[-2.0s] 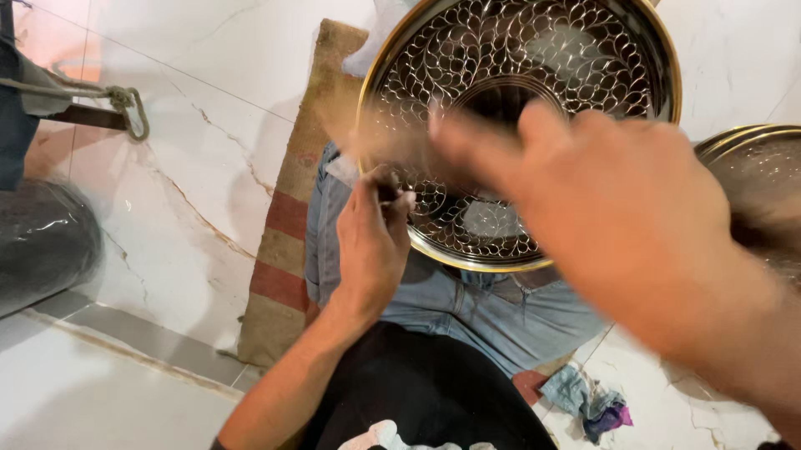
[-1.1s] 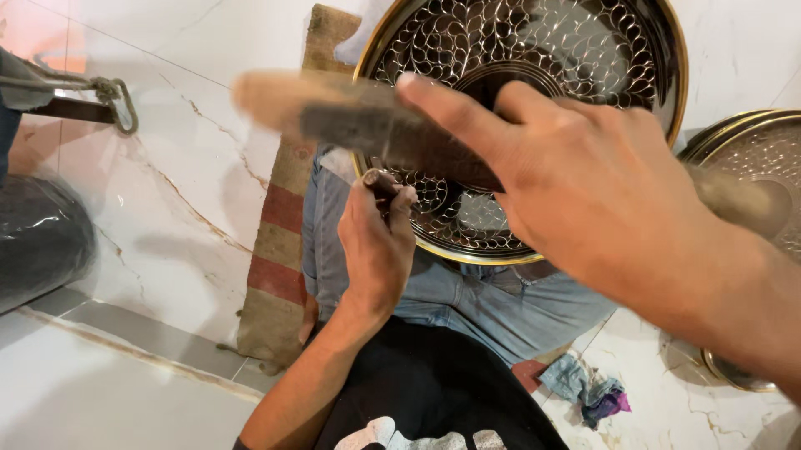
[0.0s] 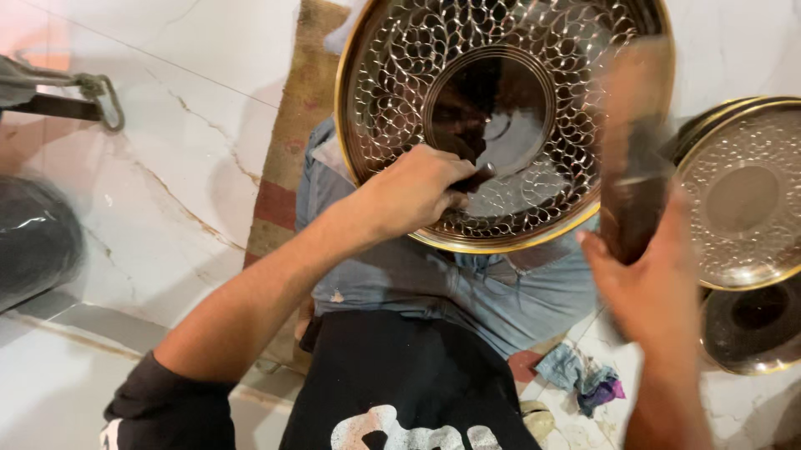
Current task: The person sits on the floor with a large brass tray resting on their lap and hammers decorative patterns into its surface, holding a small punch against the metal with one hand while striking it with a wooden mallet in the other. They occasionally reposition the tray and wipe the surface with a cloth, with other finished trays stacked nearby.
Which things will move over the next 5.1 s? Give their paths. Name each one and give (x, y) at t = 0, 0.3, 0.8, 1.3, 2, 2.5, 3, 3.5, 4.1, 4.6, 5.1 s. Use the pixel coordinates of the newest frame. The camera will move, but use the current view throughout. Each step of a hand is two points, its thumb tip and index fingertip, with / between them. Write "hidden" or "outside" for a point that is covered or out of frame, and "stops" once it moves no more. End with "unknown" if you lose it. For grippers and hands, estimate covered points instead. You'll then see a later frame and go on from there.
small metal punch: (472, 179) (386, 81) (430, 151) (470, 174) (527, 183) (535, 249) (545, 244) (538, 227) (471, 171) (461, 170) (516, 179)
wooden mallet: (632, 194) (591, 253) (649, 207) (687, 181) (683, 216) (599, 332) (598, 336) (604, 322) (639, 268) (639, 201) (664, 265)
left hand: (466, 206)/(473, 178) (414, 109)/(408, 85) (458, 163)/(448, 141) (493, 190)/(476, 158) (518, 202)/(545, 174) (514, 255)/(547, 257) (518, 250)/(558, 251) (517, 244)/(557, 230) (495, 185)/(482, 154) (485, 177)/(471, 147) (508, 190)/(528, 172)
right hand: (586, 230)/(664, 160) (536, 265)/(619, 217) (591, 223)/(681, 181) (616, 197)/(720, 99) (651, 253)/(715, 202) (557, 314)/(620, 319) (548, 329)/(645, 323) (557, 320)/(630, 305) (610, 284)/(629, 199) (626, 211)/(613, 115) (642, 285)/(655, 196)

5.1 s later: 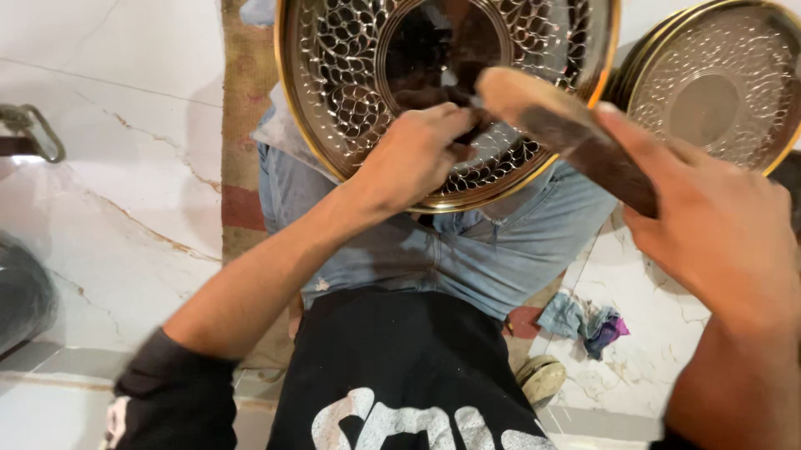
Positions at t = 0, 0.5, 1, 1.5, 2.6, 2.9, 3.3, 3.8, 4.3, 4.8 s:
small metal punch: (471, 130) (496, 181) (503, 168) (482, 136) (434, 99) (477, 119) (501, 124) (502, 159) (461, 112) (402, 105)
wooden mallet: (638, 185) (574, 263) (609, 260) (594, 224) (612, 104) (634, 152) (569, 241) (594, 238) (633, 147) (598, 115)
left hand: (466, 145)/(481, 119) (471, 193)/(515, 178) (477, 177)/(524, 167) (476, 149)/(501, 125) (445, 120)/(441, 85) (467, 136)/(486, 110) (491, 152)/(525, 119) (475, 171)/(526, 162) (469, 132)/(480, 91) (424, 117)/(402, 89)
right hand: (621, 213)/(613, 113) (535, 256)/(565, 247) (556, 258)/(648, 243) (578, 234)/(607, 164) (575, 117)/(607, 47) (591, 182)/(656, 134) (531, 249)/(596, 219) (544, 232)/(606, 214) (591, 180)/(654, 110) (619, 137)/(586, 50)

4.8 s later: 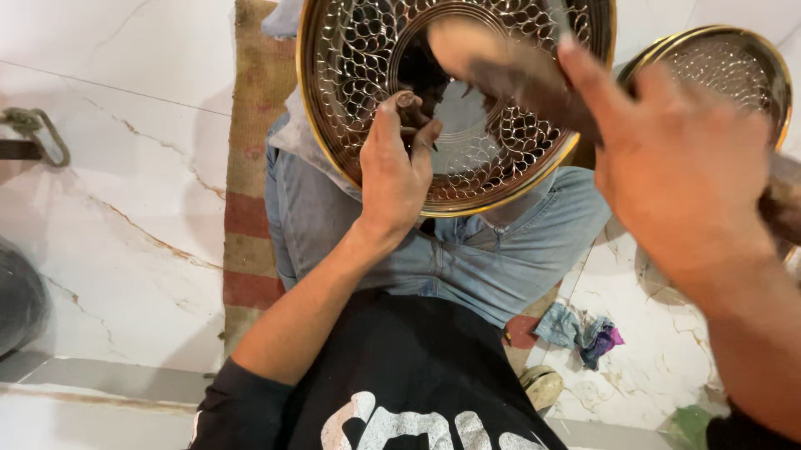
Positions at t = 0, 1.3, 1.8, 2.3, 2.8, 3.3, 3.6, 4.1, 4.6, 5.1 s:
small metal punch: (409, 112) (510, 143) (503, 158) (453, 106) (397, 111) (396, 108) (438, 102) (456, 105) (484, 114) (488, 118)
wooden mallet: (601, 122) (558, 254) (552, 242) (612, 130) (588, 140) (534, 73) (599, 122) (609, 160) (585, 216) (628, 178)
left hand: (430, 125)/(410, 96) (501, 165)/(543, 146) (470, 166)/(501, 162) (456, 129)/(460, 93) (422, 119)/(398, 94) (419, 117)/(402, 103) (454, 113)/(448, 91) (464, 123)/(472, 92) (466, 137)/(503, 94) (468, 137)/(511, 110)
right hand: (620, 144)/(589, 61) (528, 258)/(593, 227) (534, 244)/(610, 218) (581, 153)/(629, 50) (587, 158)/(565, 63) (570, 104)/(500, 23) (594, 131)/(567, 36) (589, 166)/(641, 114) (546, 232)/(610, 183) (564, 197)/(623, 150)

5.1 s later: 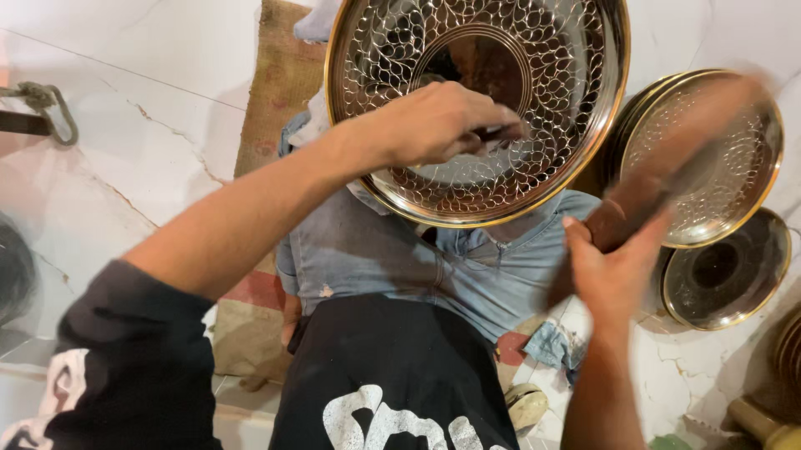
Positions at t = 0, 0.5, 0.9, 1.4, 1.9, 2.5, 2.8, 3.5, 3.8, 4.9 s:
small metal punch: (499, 132) (444, 101) (413, 106) (439, 101) (495, 127) (507, 124) (521, 141) (503, 131) (514, 171) (453, 102)
wooden mallet: (632, 206) (623, 116) (602, 140) (602, 132) (642, 213) (603, 215) (647, 244) (632, 196) (596, 264) (620, 136)
left hand: (477, 150)/(523, 126) (452, 126)/(450, 85) (435, 121)/(412, 89) (449, 122)/(442, 87) (473, 142)/(519, 120) (492, 144)/(538, 107) (503, 168)/(555, 136) (502, 151)/(542, 115) (494, 181)/(543, 178) (469, 122)/(464, 91)
right hand: (566, 219)/(630, 178) (610, 140)/(597, 58) (614, 141)/(562, 56) (606, 173)/(585, 70) (575, 218)/(692, 173) (571, 220)/(640, 151) (584, 246)/(700, 216) (599, 205)/(682, 140) (545, 259)/(633, 248) (606, 161)/(630, 35)

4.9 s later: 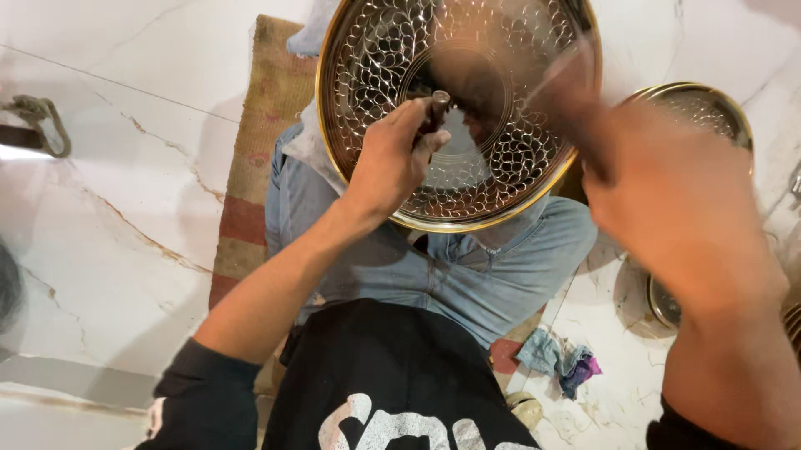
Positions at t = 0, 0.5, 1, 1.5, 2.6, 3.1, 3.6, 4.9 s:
engraved brass tray: (456, 95) (456, 95) (446, 96) (627, 150) (680, 172) stops
small metal punch: (437, 111) (243, 203) (238, 225) (253, 174) (256, 160) (232, 188) (252, 169) (353, 94)
wooden mallet: (588, 138) (506, 285) (489, 296) (473, 307) stops
brass tray with circle outlines: (676, 294) (676, 294) (676, 294) (676, 294) (717, 282) (703, 312) (710, 322) (484, 127)
blue and purple rag: (559, 360) (559, 360) (559, 360) (559, 360) (559, 360) (559, 360) (559, 360) (670, 213)
left hand: (453, 130)/(447, 100) (257, 195)/(260, 194) (250, 201)/(250, 192) (266, 140)/(257, 140) (272, 124)/(260, 123) (245, 153)/(230, 143) (282, 131)/(286, 116) (370, 60)/(366, 58)
right hand: (581, 163)/(594, 46) (489, 285)/(526, 249) (444, 206)/(416, 213) (591, 238)/(574, 232) (680, 277)/(646, 276) (729, 359)/(730, 356) outside (657, 194)/(750, 186)

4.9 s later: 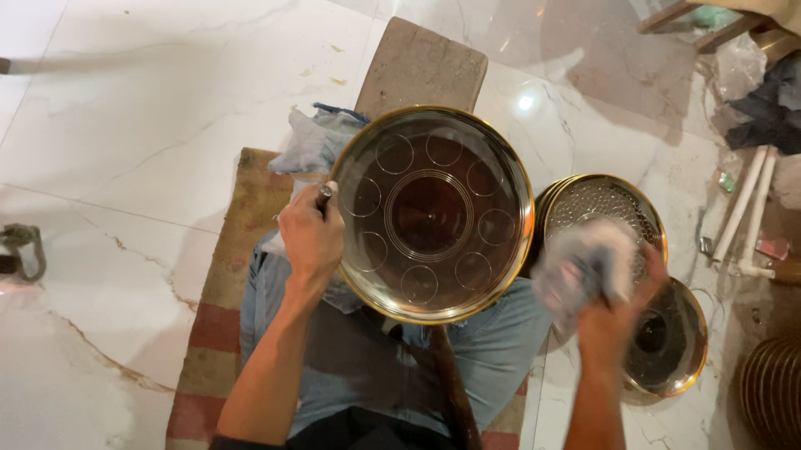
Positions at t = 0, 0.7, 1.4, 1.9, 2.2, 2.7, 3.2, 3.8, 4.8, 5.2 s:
small metal punch: (323, 200) (330, 224) (311, 207) (310, 200) (315, 197) (312, 194) (289, 195) (281, 227) (177, 289) (233, 253)
brass tray with circle outlines: (429, 215) (440, 221) (422, 215) (421, 210) (427, 203) (423, 202) (420, 202) stops
blue and purple rag: (586, 265) (460, 284) (465, 178) (447, 140) (395, 277) (475, 200) (535, 428) (535, 419) stops
left hand: (335, 175)/(332, 174) (340, 192)/(336, 204) (325, 183)/(325, 194) (320, 174)/(318, 200) (324, 170)/(318, 196) (320, 165)/(320, 159) (315, 188)/(302, 180) (305, 213)/(290, 205) (197, 270)/(189, 258) (253, 256)/(244, 238)
right hand: (577, 254)/(640, 239) (486, 301)/(479, 299) (486, 207)/(489, 187) (456, 158)/(461, 117) (402, 305)/(403, 287) (473, 212)/(467, 164) (530, 399)/(544, 386) (436, 416)/(461, 377) (470, 284)/(472, 281) (520, 262)/(526, 242)

